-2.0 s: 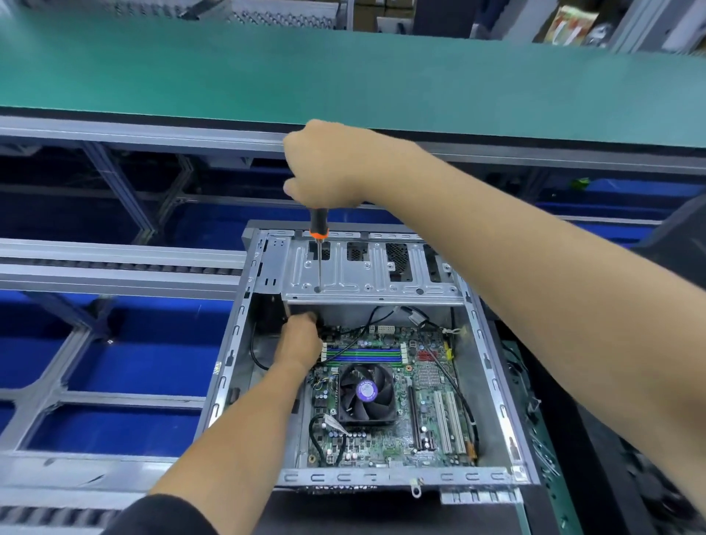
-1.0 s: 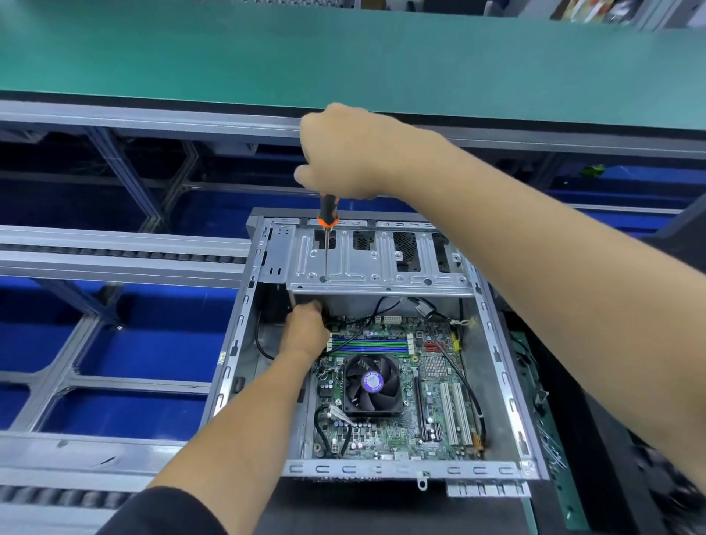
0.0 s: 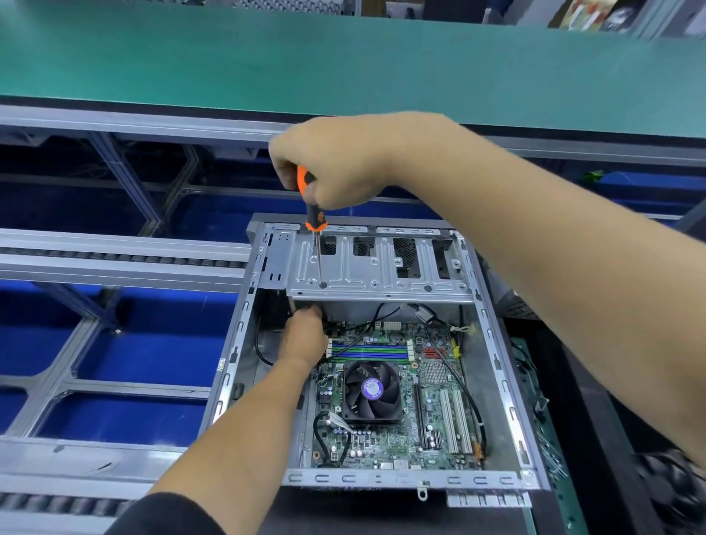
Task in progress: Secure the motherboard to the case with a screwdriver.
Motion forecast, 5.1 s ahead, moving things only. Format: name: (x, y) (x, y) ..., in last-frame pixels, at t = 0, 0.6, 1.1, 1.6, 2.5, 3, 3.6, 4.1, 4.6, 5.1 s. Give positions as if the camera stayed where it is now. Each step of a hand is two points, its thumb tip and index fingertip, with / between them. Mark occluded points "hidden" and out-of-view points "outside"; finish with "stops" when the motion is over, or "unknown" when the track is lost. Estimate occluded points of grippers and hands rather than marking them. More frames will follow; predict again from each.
long screwdriver with orange and black handle: (317, 226) (323, 227) (326, 228) (328, 229) (337, 239) (334, 234) (326, 236) (332, 228) (345, 209) (433, 102)
left hand: (304, 332)/(318, 326) (303, 333)/(317, 330) (304, 332)/(318, 326) (303, 329)/(318, 327) (322, 337)/(329, 328) (309, 337)/(324, 332) (308, 339)/(326, 336) (314, 339)/(326, 334) (314, 338)/(325, 329) (385, 335)/(374, 348)
right hand: (314, 185)/(309, 189) (317, 185)/(320, 193) (321, 193)/(321, 195) (319, 172)/(330, 169) (324, 188)/(321, 183) (322, 173)/(332, 178) (309, 194)/(324, 194) (310, 173)/(335, 163) (321, 140)/(344, 128) outside

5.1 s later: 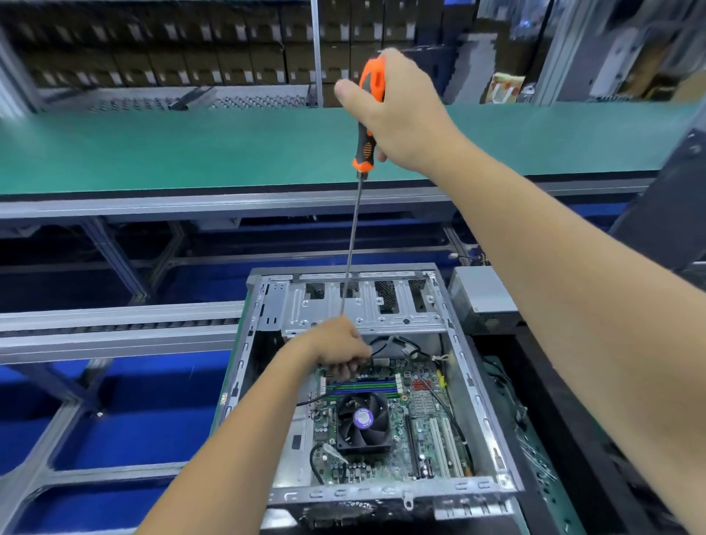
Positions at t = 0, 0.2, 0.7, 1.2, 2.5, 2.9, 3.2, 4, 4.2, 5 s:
long screwdriver with orange and black handle: (363, 168) (461, 149) (601, 269) (575, 318) (545, 147) (421, 160) (395, 170) (369, 182) (372, 178) (367, 213)
small metal screw: hidden hidden hidden hidden hidden (346, 317) (329, 320) (312, 329) (311, 333) (325, 356)
left hand: (363, 352)/(355, 363) (443, 313)/(433, 327) (564, 392)/(563, 405) (536, 433)/(543, 438) (432, 321)/(434, 324) (346, 323)/(350, 326) (324, 326)/(333, 324) (301, 338)/(314, 333) (301, 339)/(318, 332) (325, 367)/(329, 355)
right hand: (340, 73)/(374, 87) (457, 48)/(488, 50) (589, 212)/(614, 214) (559, 279)/(576, 278) (581, 57)/(606, 67) (431, 73)/(457, 87) (402, 97)/(420, 113) (374, 118)/(393, 137) (380, 113)/(395, 132) (364, 143)/(387, 148)

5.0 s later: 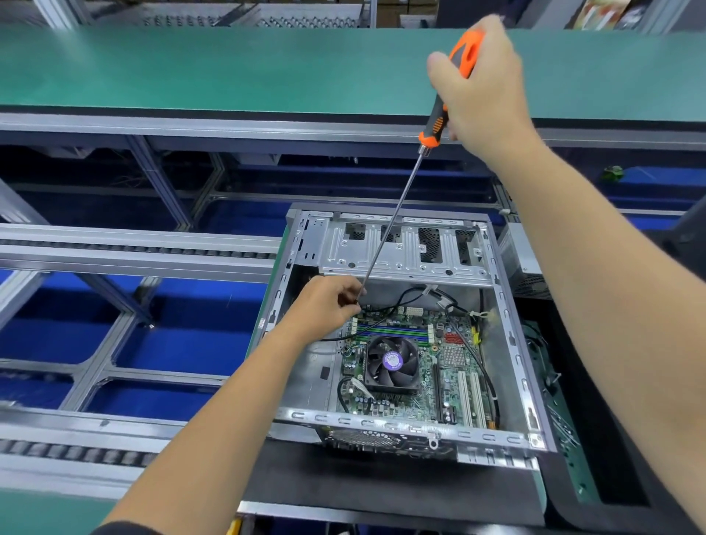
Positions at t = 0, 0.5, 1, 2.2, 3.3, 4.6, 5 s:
long screwdriver with orange and black handle: (428, 141) (414, 158) (406, 172) (370, 208) (363, 226) (373, 217) (371, 217)
small metal screw: (360, 297) (354, 304) (352, 312) hidden hidden hidden hidden
left hand: (359, 308)/(364, 296) (354, 312)/(361, 304) (351, 318)/(362, 308) (340, 341)/(339, 331) (349, 336)/(341, 331) stops
right hand: (438, 50)/(467, 57) (422, 68)/(447, 73) (407, 91)/(432, 94) (355, 140)/(376, 138) (341, 165)/(362, 160) (352, 155)/(376, 151) (350, 155)/(374, 152)

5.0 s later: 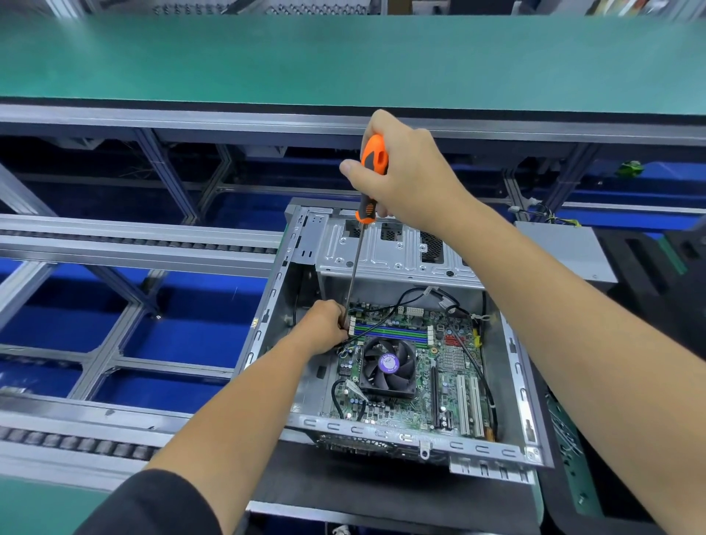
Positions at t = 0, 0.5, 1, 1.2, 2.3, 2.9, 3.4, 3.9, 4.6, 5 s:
long screwdriver with orange and black handle: (365, 218) (364, 221) (364, 221) (366, 222) (357, 229) (353, 227) (346, 223) (358, 228) (369, 221) (370, 221)
right hand: (342, 153)/(369, 150) (341, 157)/(368, 152) (343, 157)/(368, 154) (344, 159)/(369, 154) (329, 175)/(352, 164) (324, 181)/(346, 169) (316, 175)/(338, 166) (329, 181)/(351, 171) (346, 169)/(368, 162) (347, 167)/(370, 159)

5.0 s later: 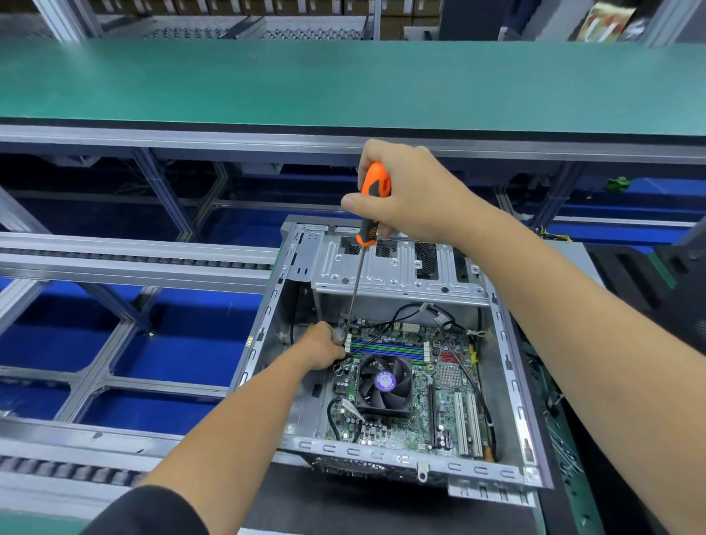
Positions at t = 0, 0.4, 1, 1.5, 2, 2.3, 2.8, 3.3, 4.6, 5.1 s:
long screwdriver with orange and black handle: (365, 240) (366, 240) (376, 226) (375, 226) (376, 223) (364, 233) (359, 244) (344, 250) (358, 259) (358, 254)
left hand: (344, 353)/(334, 344) (336, 344)/(327, 342) (339, 344)/(340, 341) (341, 341)/(342, 340) (342, 339)/(341, 336) (335, 345)/(336, 347) (337, 353)/(341, 335) (335, 355)/(336, 352) (338, 358)/(339, 354) (330, 361)/(326, 347)
right hand: (342, 188)/(364, 180) (345, 189)/(366, 182) (358, 168)/(380, 162) (358, 164)/(380, 161) (360, 160)/(382, 158) (346, 173)/(370, 171) (336, 188)/(359, 184) (317, 200)/(334, 189) (340, 208)/(375, 214) (341, 219)/(359, 222)

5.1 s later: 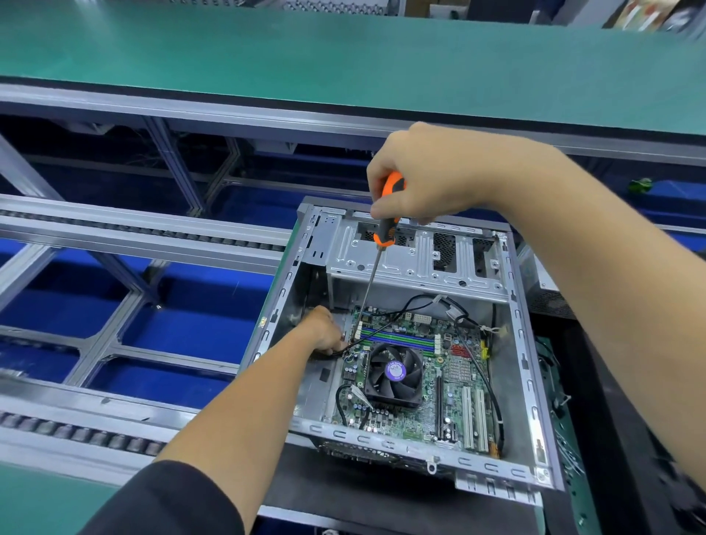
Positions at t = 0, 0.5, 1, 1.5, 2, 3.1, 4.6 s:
long screwdriver with orange and black handle: (383, 242) (384, 238) (376, 241) (363, 259) (372, 250) (366, 242) (369, 244)
left hand: (340, 346)/(336, 333) (343, 341)/(348, 341) stops
right hand: (368, 204)/(387, 209) (373, 189)/(398, 201) (367, 210)/(380, 207) (363, 228)/(360, 225) (351, 206)/(380, 207) (368, 201)/(363, 200) (346, 187)/(377, 199)

